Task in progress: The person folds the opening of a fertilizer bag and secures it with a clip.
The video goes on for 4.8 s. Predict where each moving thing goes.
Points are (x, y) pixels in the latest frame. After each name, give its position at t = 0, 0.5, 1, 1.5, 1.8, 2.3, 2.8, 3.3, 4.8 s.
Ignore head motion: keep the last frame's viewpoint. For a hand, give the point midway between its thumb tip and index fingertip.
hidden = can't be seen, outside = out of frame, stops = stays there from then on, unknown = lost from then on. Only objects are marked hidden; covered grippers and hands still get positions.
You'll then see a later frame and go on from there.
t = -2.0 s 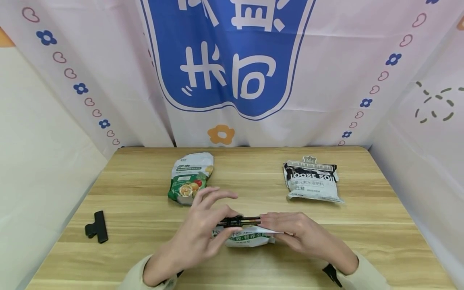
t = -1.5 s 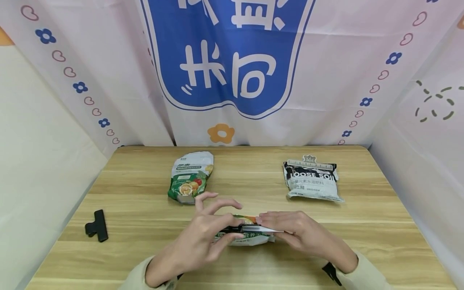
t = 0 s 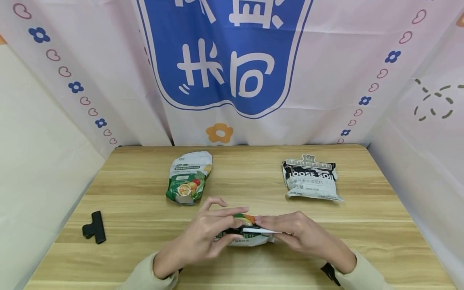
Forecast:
white fertilizer bag with green stripe: (248, 234) (247, 233) (244, 231) (243, 229) (243, 228) (243, 226) (243, 225) (244, 217) (250, 183)
black bag clip: (235, 230) (234, 227) (237, 226) (237, 221) (238, 217) (237, 209) (239, 208) (243, 196) (249, 157)
left hand: (238, 231) (237, 230) (225, 225) (224, 222) (223, 221) (223, 217) (223, 215) (224, 205) (229, 165)
right hand: (257, 229) (256, 227) (255, 224) (258, 214) (262, 219) (250, 233) (246, 227) (251, 225) (259, 195)

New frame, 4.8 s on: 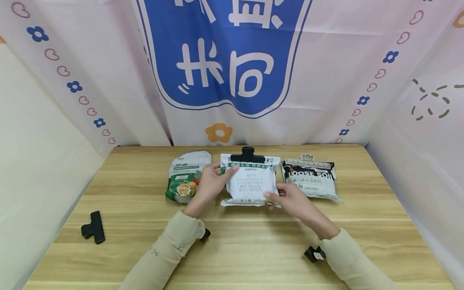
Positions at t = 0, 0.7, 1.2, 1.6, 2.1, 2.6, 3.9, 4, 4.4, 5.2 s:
left hand: (228, 165) (230, 167) (229, 168) (229, 168) (229, 170) (228, 170) (186, 151) (180, 151) (167, 160) (170, 175)
right hand: (259, 195) (258, 186) (259, 188) (264, 188) (261, 189) (259, 186) (233, 175) (229, 175) (211, 179) (187, 188)

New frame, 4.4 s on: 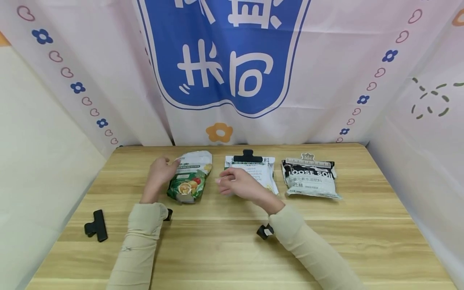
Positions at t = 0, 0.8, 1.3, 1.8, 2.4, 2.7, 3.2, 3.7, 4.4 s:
green and white urea fertilizer pouch: (190, 176) (190, 176) (190, 176) (190, 176) (189, 168) (192, 161) (210, 165) (228, 184) (241, 211)
left hand: (168, 159) (171, 174) (172, 177) (173, 174) (170, 163) (171, 156) (188, 164) (209, 187) (223, 211)
right hand: (211, 178) (188, 187) (188, 188) (188, 187) (190, 180) (197, 176) (219, 182) (236, 206) (245, 218)

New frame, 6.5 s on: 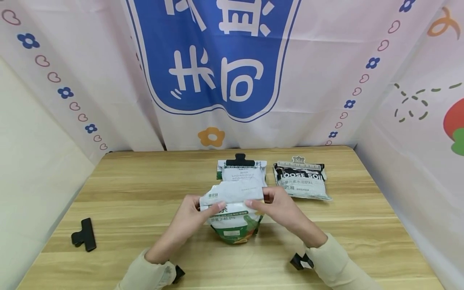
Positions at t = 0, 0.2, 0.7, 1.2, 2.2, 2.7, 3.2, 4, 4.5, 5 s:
green and white urea fertilizer pouch: (233, 213) (234, 212) (234, 214) (233, 214) (233, 225) (233, 225) (233, 225) (230, 230) (229, 220) (230, 221)
left hand: (219, 205) (219, 205) (217, 203) (215, 200) (218, 217) (218, 215) (218, 215) (205, 221) (120, 185) (87, 205)
right hand: (240, 202) (241, 201) (242, 205) (241, 195) (236, 216) (237, 216) (237, 215) (238, 226) (235, 214) (237, 217)

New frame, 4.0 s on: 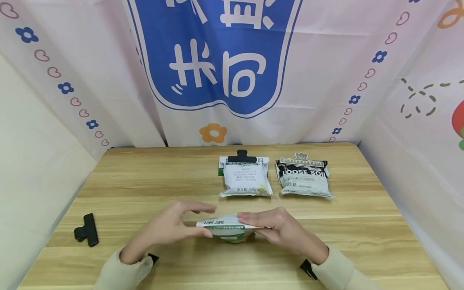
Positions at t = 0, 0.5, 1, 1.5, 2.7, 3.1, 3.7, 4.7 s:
green and white urea fertilizer pouch: (231, 227) (230, 218) stops
black bag clip: (88, 230) (88, 230) (88, 230) (91, 228) (90, 231) (91, 222) (103, 214) (167, 188)
left hand: (207, 218) (121, 181) (88, 201) (81, 216) (86, 223) (85, 216) (97, 209) (155, 186)
right hand: (239, 224) (237, 211) (239, 215) stops

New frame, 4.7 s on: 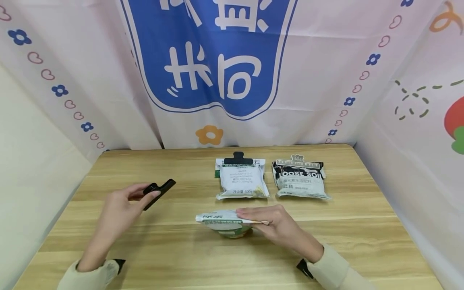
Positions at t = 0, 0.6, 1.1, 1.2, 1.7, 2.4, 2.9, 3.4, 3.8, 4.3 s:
black bag clip: (157, 193) (185, 194) (197, 204) (199, 205) (211, 214) (221, 220) (225, 224) stops
left hand: (151, 188) (177, 196) (193, 206) (196, 207) (209, 214) (215, 221) (219, 226) stops

